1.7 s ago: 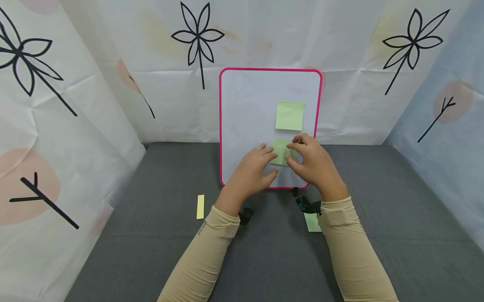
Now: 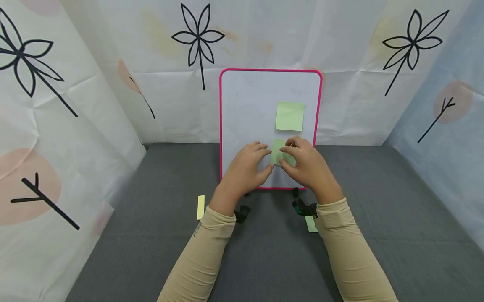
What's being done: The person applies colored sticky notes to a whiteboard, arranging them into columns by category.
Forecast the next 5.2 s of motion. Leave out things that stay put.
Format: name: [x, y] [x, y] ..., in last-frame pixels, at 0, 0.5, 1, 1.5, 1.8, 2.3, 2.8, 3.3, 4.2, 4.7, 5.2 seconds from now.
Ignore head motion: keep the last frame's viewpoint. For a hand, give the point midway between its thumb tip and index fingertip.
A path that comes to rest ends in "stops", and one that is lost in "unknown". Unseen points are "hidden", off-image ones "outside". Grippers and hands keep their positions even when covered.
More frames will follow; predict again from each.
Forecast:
right hand: [280, 156] [278, 158] [277, 159] [277, 159] [276, 159] [276, 160] [274, 161] [275, 161] [272, 163] [265, 167] [259, 169]

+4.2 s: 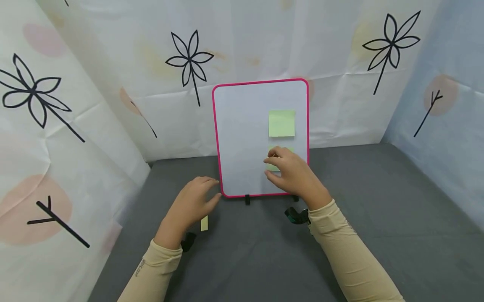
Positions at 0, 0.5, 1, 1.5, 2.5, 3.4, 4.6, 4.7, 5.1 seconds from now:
left hand: [218, 191] [203, 196] [191, 197] [195, 200] [196, 200] [197, 208] [197, 217] stops
right hand: [265, 169] [259, 173] [254, 175] [254, 176] [250, 180] [247, 184] [235, 194] [234, 195] [231, 202]

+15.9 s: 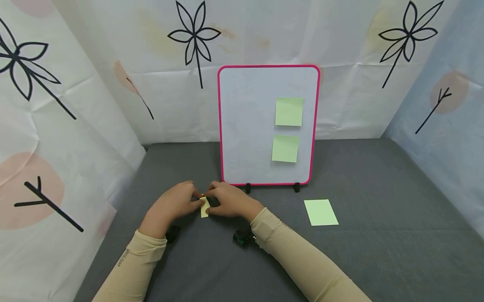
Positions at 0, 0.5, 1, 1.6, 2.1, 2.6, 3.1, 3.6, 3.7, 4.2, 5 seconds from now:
left hand: [200, 204] [201, 204] [201, 204] [199, 203] [198, 203] [196, 205] [196, 205] [197, 210] [197, 211] [198, 214] [199, 214]
right hand: [202, 206] [203, 206] [203, 205] [202, 203] [203, 206] [202, 202] [203, 198] [206, 196] stops

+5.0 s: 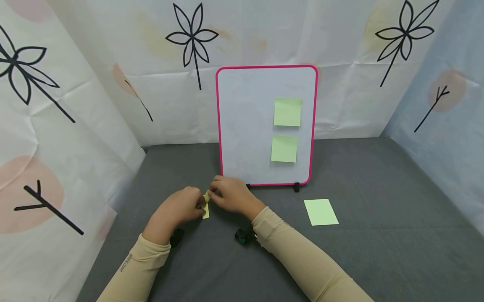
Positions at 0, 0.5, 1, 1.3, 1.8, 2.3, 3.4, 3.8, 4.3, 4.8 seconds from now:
narrow yellow sticky note: [206, 197] [208, 195] [208, 192] [208, 190] [211, 184] [216, 175] [232, 156] [237, 153] [239, 149] [244, 144]
right hand: [208, 196] [208, 194] [211, 190] [212, 187] [214, 181] [219, 175] [238, 159] [241, 156] [244, 152] [249, 149]

